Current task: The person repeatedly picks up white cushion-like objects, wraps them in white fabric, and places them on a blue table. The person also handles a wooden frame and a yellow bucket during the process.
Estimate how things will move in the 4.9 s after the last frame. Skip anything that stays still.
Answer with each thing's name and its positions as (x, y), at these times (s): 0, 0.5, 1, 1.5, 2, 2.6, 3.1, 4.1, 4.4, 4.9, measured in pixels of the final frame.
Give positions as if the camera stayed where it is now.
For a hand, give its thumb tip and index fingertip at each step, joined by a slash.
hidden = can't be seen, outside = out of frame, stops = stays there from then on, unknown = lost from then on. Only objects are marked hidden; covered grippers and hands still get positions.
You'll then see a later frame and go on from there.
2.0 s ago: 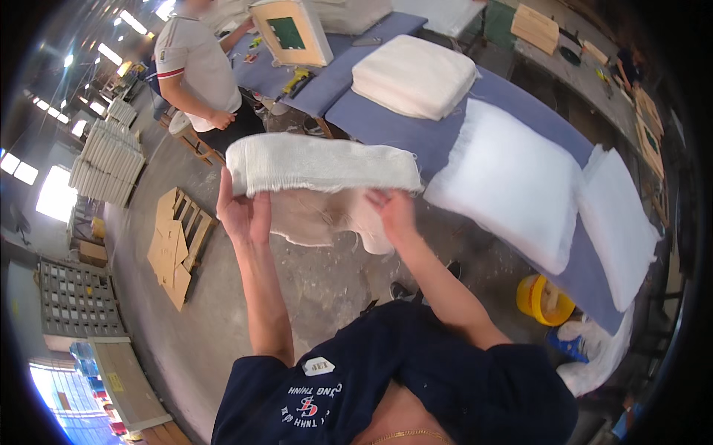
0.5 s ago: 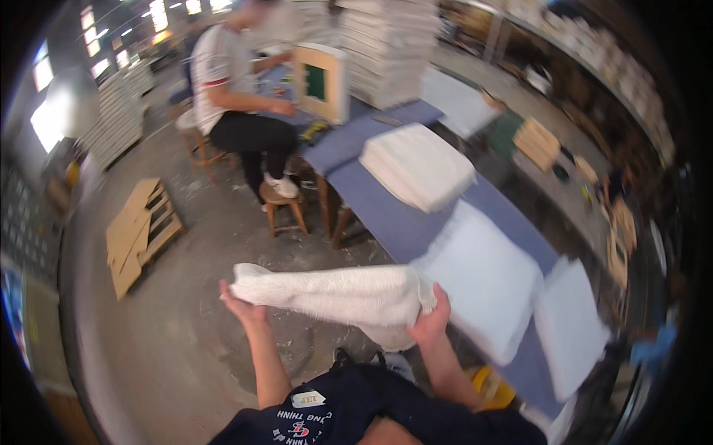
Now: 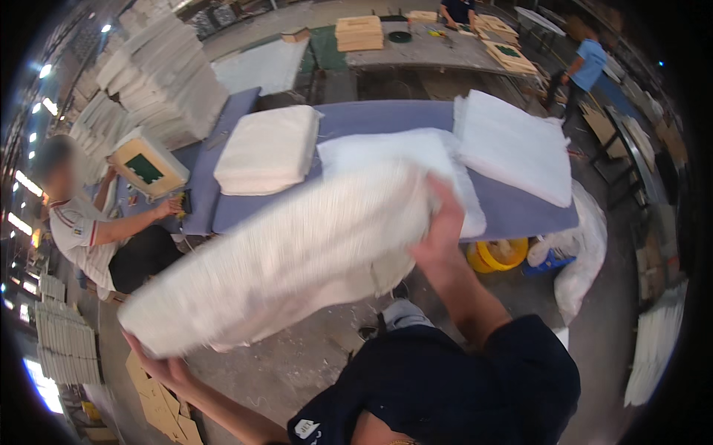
cream fabric cushion cover: (284, 256) (357, 65) (392, 182) (393, 194) (394, 199) (395, 184) stops
left hand: (128, 337)/(132, 316) (192, 63)/(205, 54) (310, 226)/(317, 224) (319, 239)/(324, 244) (317, 236)/(322, 246) (328, 175)/(328, 186) (351, 147)/(347, 160) (345, 148)/(341, 159) stops
right hand: (431, 181)/(402, 172) (501, 25)/(485, 13) (471, 196)/(463, 195) (476, 212)/(468, 217) (473, 216)/(471, 228) (447, 147)/(447, 159) (423, 128)/(429, 137) (428, 139)/(436, 148) (431, 141)/(440, 145) (435, 144)/(443, 148)

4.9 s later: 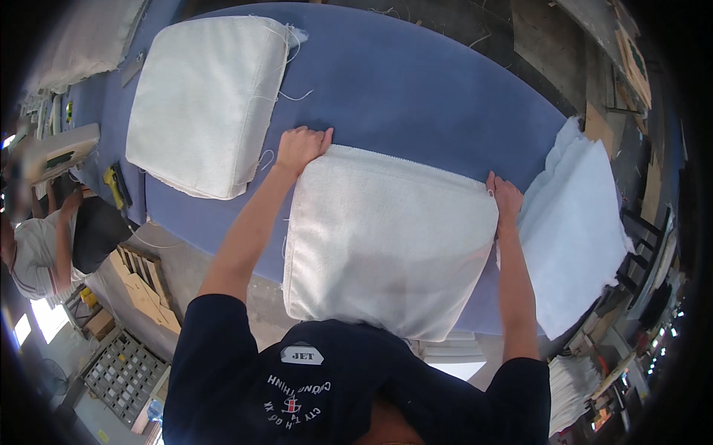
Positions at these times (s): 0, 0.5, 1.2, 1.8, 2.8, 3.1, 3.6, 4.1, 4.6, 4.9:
cream fabric cushion cover: (390, 239) (385, 248) (388, 252) (367, 272) (368, 254) (371, 248) (363, 268) (368, 263) (360, 269) (364, 267)
left hand: (330, 135)/(315, 148) (334, 158)/(333, 154) (304, 272)/(287, 252) (279, 286)/(268, 271) (278, 289)/(270, 273) (274, 274)/(280, 265) (276, 269)/(291, 266) (276, 272)/(290, 265) (277, 266)/(287, 262) (288, 259)/(294, 258)
right hand: (490, 175)/(496, 190) (491, 191)/(491, 188) (455, 286)/(472, 273) (425, 320)/(429, 309) (422, 307)/(412, 297) (424, 302)/(411, 298) (438, 325)/(426, 321) (421, 316)/(413, 313) (398, 308)/(392, 299) (404, 322)/(393, 308)

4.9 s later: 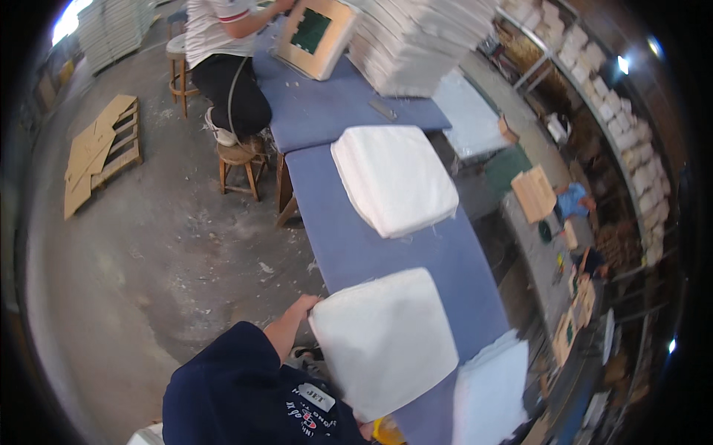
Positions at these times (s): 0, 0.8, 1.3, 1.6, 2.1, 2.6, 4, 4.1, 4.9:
cream fabric cushion cover: (384, 340) (379, 342) (379, 347) (371, 357) (343, 366) (318, 335) (406, 175) (404, 175) (402, 169)
left hand: (324, 299)/(323, 303) (346, 306)/(330, 291) (343, 322)/(326, 315) (326, 340)/(308, 336) (287, 366)/(271, 357) (261, 317)/(250, 315) (217, 199)/(217, 204) (253, 106)/(256, 110) outside
right hand: (379, 397)/(366, 388) (446, 365)/(447, 365) (425, 383)/(425, 381) (393, 414)/(389, 407) (401, 418)/(396, 406) (349, 379)/(340, 361) (405, 208)/(398, 223) stops

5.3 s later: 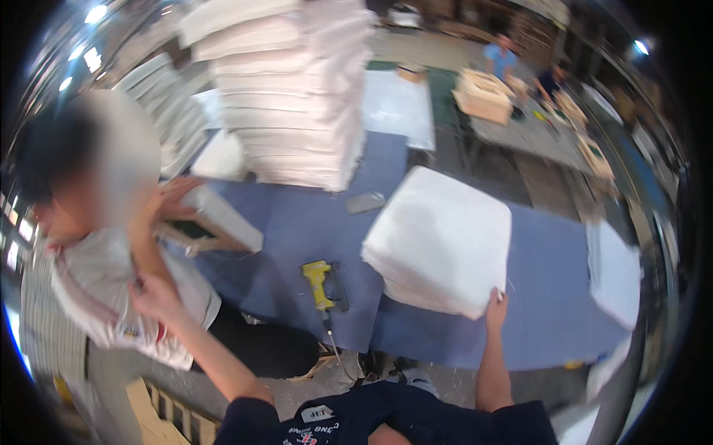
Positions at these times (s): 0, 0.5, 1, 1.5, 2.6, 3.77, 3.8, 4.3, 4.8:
left hand: (129, 278)/(126, 274) (171, 221)/(170, 215) (465, 272)/(456, 275) (617, 352)/(618, 347) unknown
right hand: (490, 290)/(498, 291) (447, 433)/(445, 439) (495, 396)/(492, 393) outside (473, 435)/(473, 432) (574, 411)/(569, 408) (574, 412)/(569, 409) (579, 387)/(575, 385) (562, 396)/(559, 395)

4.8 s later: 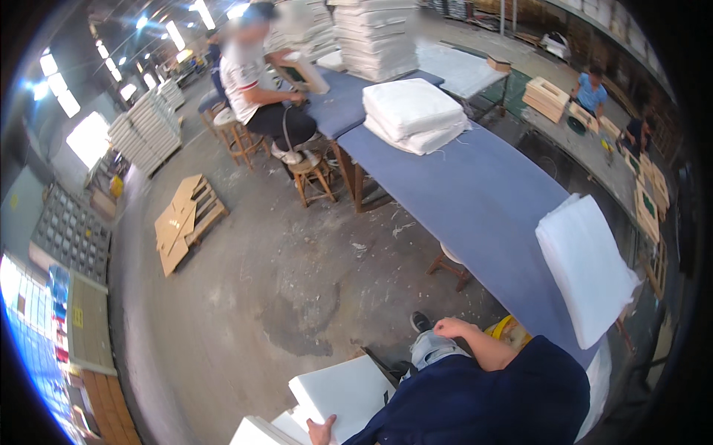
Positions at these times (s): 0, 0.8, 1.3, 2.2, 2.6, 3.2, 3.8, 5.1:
white square foam pad: (343, 398) (482, 133) (489, 179) (462, 198) (462, 194) (471, 190) (488, 199) (500, 219)
left hand: (331, 417)/(316, 413) (409, 197)/(387, 195) (444, 216)/(433, 220) (415, 199)/(406, 203) (429, 184)/(420, 186) (422, 189)/(414, 187) (419, 185)/(407, 184) (553, 316)/(565, 302)
right hand: (439, 333)/(438, 333) (467, 241)/(457, 246) (519, 221)/(526, 217) (494, 267)/(499, 271) (505, 245)/(507, 259) (500, 251)/(500, 261) (498, 244)/(498, 253) (421, 408)/(419, 406)

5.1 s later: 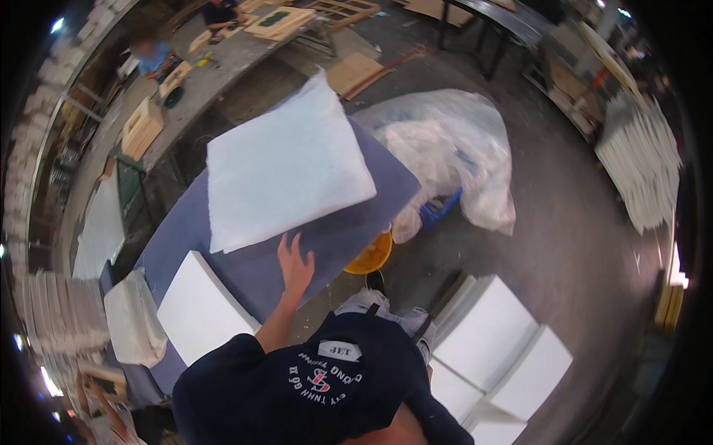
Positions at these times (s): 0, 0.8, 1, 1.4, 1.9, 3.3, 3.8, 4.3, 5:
thin white batting sheet: (287, 167) (278, 168) (283, 166) (272, 176) (271, 171) (182, 343) (198, 342) (201, 337) (184, 347)
left hand: (311, 254)/(295, 236) (226, 167)/(219, 176) (252, 162)/(247, 177) (349, 183)/(340, 188) (324, 191)/(323, 188) (217, 407)/(216, 405) (273, 382)/(282, 382) (238, 373)/(246, 378) (210, 393)/(212, 390)
right hand: (415, 362)/(413, 361) (451, 251)/(447, 252) (449, 275)/(445, 278) (428, 217)/(423, 217) (344, 185)/(342, 189) (349, 263)/(352, 262) (360, 278)/(364, 278) (261, 261)/(261, 258) (208, 269)/(212, 262)

